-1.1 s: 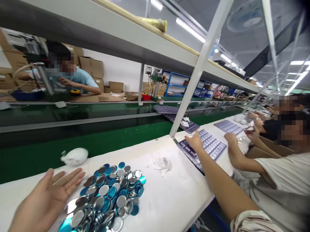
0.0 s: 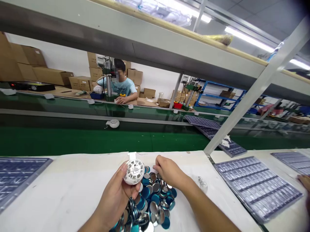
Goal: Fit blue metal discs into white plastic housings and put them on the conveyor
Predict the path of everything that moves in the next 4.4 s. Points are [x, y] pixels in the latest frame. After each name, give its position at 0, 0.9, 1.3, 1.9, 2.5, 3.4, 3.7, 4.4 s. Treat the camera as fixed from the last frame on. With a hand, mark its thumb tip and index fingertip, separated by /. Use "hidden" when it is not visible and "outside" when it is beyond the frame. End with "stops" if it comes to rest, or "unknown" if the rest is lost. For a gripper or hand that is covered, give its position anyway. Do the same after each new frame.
white plastic housing: [134, 171] [139, 174] [139, 173] [140, 185] [142, 185] [51, 124] stops
blue metal disc: hidden [144, 178] [139, 181] [139, 197] [140, 193] [131, 133] hidden hidden
left hand: [130, 162]/[138, 167] [137, 170]/[136, 162] [140, 172]/[137, 161] [135, 186]/[135, 168] [137, 184]/[138, 169] [141, 171]/[139, 175] [143, 185]/[147, 186] [151, 197]/[157, 204]
right hand: [156, 166]/[158, 168] [147, 177]/[147, 175] [141, 180]/[145, 166] [139, 201]/[137, 170] [141, 199]/[137, 172] [152, 172]/[148, 173] [147, 189]/[143, 185] [150, 209]/[148, 217]

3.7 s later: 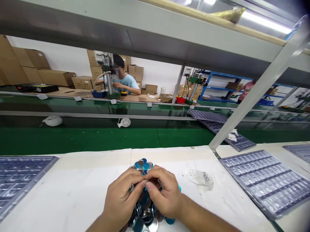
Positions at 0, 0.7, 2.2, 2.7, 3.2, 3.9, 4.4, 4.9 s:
white plastic housing: hidden hidden [266, 148] [267, 149] [204, 161] [139, 180] [142, 187] [148, 187]
blue metal disc: hidden hidden hidden hidden hidden hidden [166, 177] [156, 192]
left hand: [145, 182]/[148, 183] [152, 195]/[158, 203] unknown
right hand: [148, 186]/[144, 182] [151, 207]/[149, 216] [197, 152]/[199, 156] [262, 144]/[268, 145] [201, 169]/[214, 143] [165, 171]/[165, 172] [164, 173]/[167, 181] [156, 192]/[155, 191]

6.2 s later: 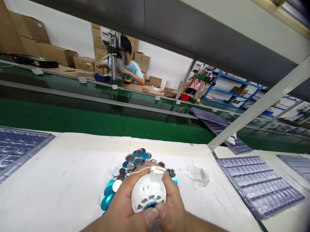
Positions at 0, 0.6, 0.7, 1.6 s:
white plastic housing: [149, 193] [153, 192] [154, 191] [145, 163]
blue metal disc: [151, 206] [154, 206] [155, 206] [137, 158]
left hand: [155, 209]/[156, 170] [154, 204]/[163, 175] [154, 205]/[159, 174] [140, 155]/[150, 167]
right hand: [158, 209]/[145, 172] [163, 214]/[149, 167] [161, 208]/[146, 172] [160, 162]/[149, 158]

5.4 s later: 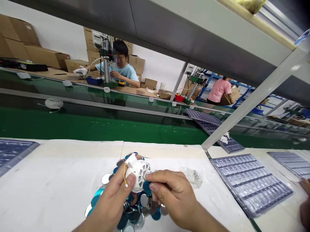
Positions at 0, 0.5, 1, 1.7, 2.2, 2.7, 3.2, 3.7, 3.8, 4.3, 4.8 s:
white plastic housing: [138, 174] [138, 177] [141, 181] hidden [50, 126] [32, 110] stops
white plastic housing: hidden hidden hidden [251, 156] [251, 156] [255, 156] [150, 175] [132, 174] [131, 175] [128, 178] [127, 179]
blue metal disc: [147, 186] [147, 184] [142, 187] [143, 197] [103, 141] [88, 118] hidden hidden hidden hidden hidden
blue metal disc: hidden hidden hidden hidden hidden hidden hidden hidden [169, 170] [139, 181] [141, 178]
left hand: [133, 170]/[137, 157] [134, 173]/[139, 158] [141, 181]/[135, 159] [142, 196]/[144, 174] unknown
right hand: [151, 187]/[143, 180] [151, 184]/[142, 179] [142, 188]/[147, 165] [149, 195]/[136, 172] [204, 142]/[209, 135] [248, 148]/[254, 149] [143, 193]/[159, 149] [171, 173]/[165, 175] [170, 169]/[164, 171] [142, 181]/[135, 179] [142, 179]/[145, 167]

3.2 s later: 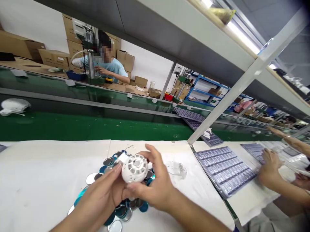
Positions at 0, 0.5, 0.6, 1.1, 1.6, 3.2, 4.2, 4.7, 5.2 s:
white plastic housing: [135, 169] [116, 169] [114, 171] [110, 174] [104, 176] [99, 188] [84, 225] [99, 154] outside
blue metal disc: hidden hidden [154, 166] [113, 180] [118, 177] [99, 191] [105, 225] [99, 147] [86, 121]
left hand: [124, 162]/[135, 160] [115, 157]/[126, 170] [115, 158]/[126, 167] [116, 164]/[124, 157] [124, 176]/[123, 155] [113, 178]/[120, 161] [135, 209]/[131, 191] [106, 149]/[109, 155] [97, 141]/[102, 145]
right hand: [130, 188]/[146, 145] [158, 169]/[153, 170] [158, 164]/[152, 167] [128, 176]/[120, 175] [128, 175]/[132, 163] [148, 174]/[142, 157] [138, 167]/[142, 172] [177, 158]/[179, 149] unknown

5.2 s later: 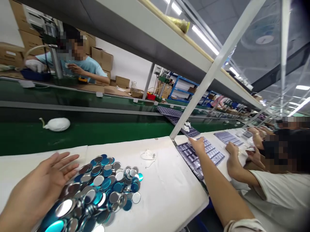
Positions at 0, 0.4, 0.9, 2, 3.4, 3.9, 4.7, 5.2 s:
white plastic housing: [187, 144] [186, 144] [82, 187] [90, 181] [93, 196] [85, 208] [66, 154] [98, 134]
blue metal disc: [47, 130] [31, 109] hidden hidden hidden hidden hidden hidden
blue metal disc: hidden hidden hidden [136, 168] [104, 200] [96, 220] [76, 152] [98, 136]
left hand: [67, 151]/[74, 154] [90, 163]/[98, 163] [89, 166]/[105, 173] [90, 168]/[104, 161] [90, 200]/[103, 172] [86, 212]/[108, 181] [82, 151]/[76, 149] outside/[78, 190]

